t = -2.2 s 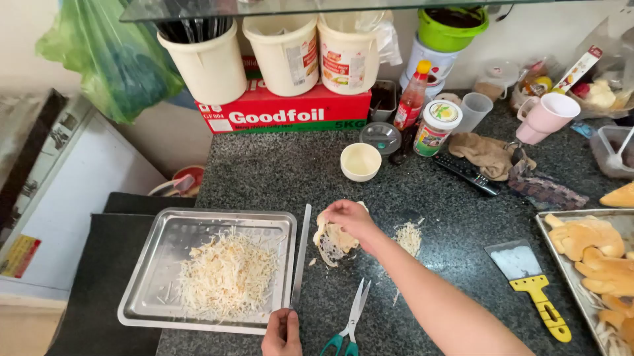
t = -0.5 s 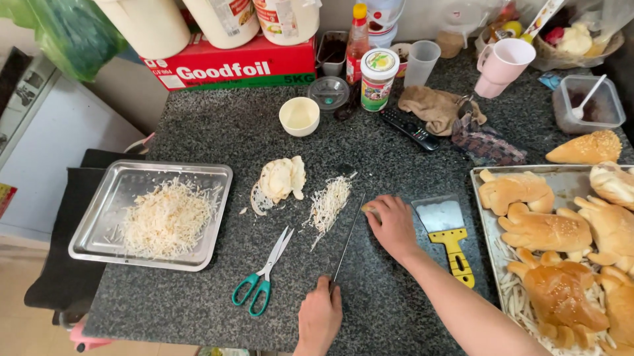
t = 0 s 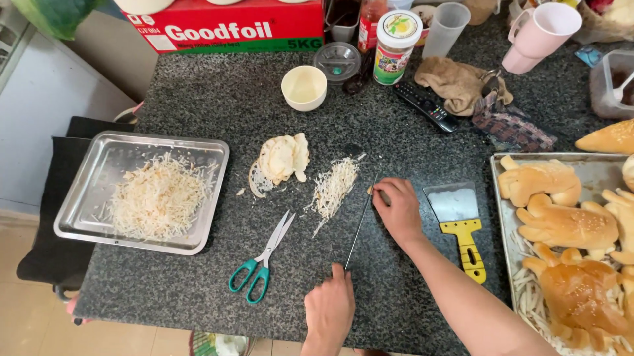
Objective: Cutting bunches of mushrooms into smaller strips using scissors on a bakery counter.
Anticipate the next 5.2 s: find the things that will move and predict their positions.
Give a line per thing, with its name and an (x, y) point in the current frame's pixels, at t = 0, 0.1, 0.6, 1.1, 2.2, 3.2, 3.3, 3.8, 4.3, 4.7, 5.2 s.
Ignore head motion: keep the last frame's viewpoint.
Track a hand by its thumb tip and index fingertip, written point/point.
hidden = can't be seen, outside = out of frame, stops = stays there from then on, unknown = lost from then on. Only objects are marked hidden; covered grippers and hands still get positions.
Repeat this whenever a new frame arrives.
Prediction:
long knife with dark handle: (354, 242) (351, 248) (354, 245) (355, 246) (354, 248) (342, 261) (347, 250) (355, 246) (347, 266) (353, 247) (358, 236)
left hand: (344, 276)/(337, 280) (344, 282)/(334, 284) (344, 280)/(338, 286) (346, 282)/(338, 288) (345, 285)/(337, 290) (334, 297)/(325, 300) (337, 287)/(329, 292) (344, 281)/(337, 287) (335, 302)/(327, 302) (344, 282)/(337, 288) (347, 272)/(339, 276)

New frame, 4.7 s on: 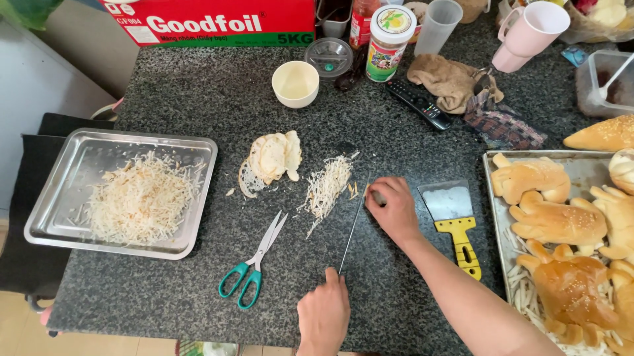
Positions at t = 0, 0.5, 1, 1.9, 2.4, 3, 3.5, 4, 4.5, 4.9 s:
long knife with dark handle: (348, 245) (352, 234) (344, 251) (337, 265) (346, 248) (345, 251) (320, 245) (315, 241) (360, 241) (360, 238)
left hand: (339, 282)/(332, 288) (342, 271)/(334, 275) (335, 289)/(327, 293) (328, 301)/(319, 305) (337, 284)/(330, 290) (335, 286)/(326, 288) (310, 290)/(297, 289) (306, 286)/(295, 288) (356, 275)/(346, 279) (356, 274)/(347, 280)
right hand: (370, 197)/(370, 191) (371, 195)/(371, 190) (370, 197)/(370, 193) (370, 197)/(371, 194) (371, 195)/(374, 190) (372, 194)/(374, 191) (386, 205)/(392, 182) (376, 206)/(379, 190) (378, 197)/(379, 184) (377, 192)/(377, 182)

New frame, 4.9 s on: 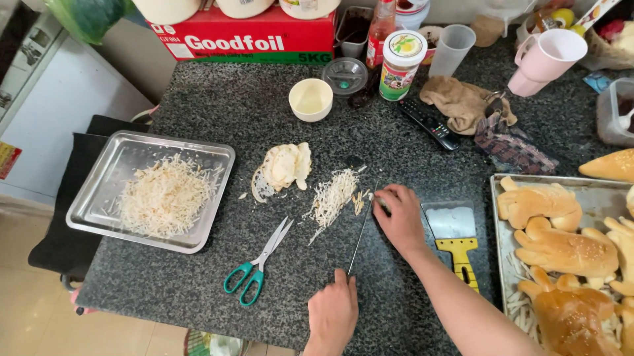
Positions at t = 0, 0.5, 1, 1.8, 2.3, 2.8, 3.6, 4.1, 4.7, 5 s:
long knife with dark handle: (357, 247) (350, 258) (345, 264) (353, 252) (350, 261) (345, 263) (357, 250) (354, 261) (267, 228) (222, 228)
left hand: (350, 281)/(341, 286) (341, 293)/(333, 296) (336, 298)/(327, 301) (344, 285)/(335, 287) (340, 295)/(332, 303) (335, 298)/(327, 303) (348, 282)/(339, 286) (346, 294)/(337, 299) (259, 276)/(249, 267) (218, 269)/(208, 265)
right hand: (376, 204)/(377, 195) (375, 203)/(376, 196) (375, 204)/(376, 197) (376, 204)/(376, 196) (375, 203)/(375, 197) (375, 203)/(376, 198) (377, 204)/(377, 196) (378, 202)/(378, 195) (378, 203)/(388, 186) (379, 210)/(385, 189)

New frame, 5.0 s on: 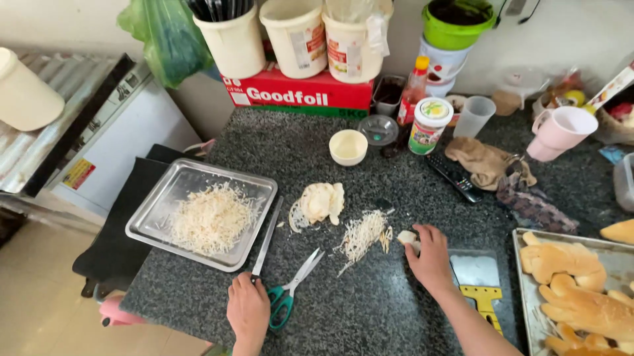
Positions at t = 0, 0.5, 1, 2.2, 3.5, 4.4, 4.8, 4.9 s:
teal-handled scissors: (291, 287) (296, 290) (293, 286) (365, 262) stops
left hand: (258, 284)/(250, 279) (285, 314)/(284, 296) (272, 306)/(283, 273) (361, 284)/(360, 274) (362, 288)/(362, 277) (362, 289)/(361, 272) (361, 288)/(361, 283) (361, 289)/(363, 282)
right hand: (408, 246)/(414, 226) (411, 256)/(420, 245) (400, 252)/(406, 242) (387, 242)/(383, 240) stops

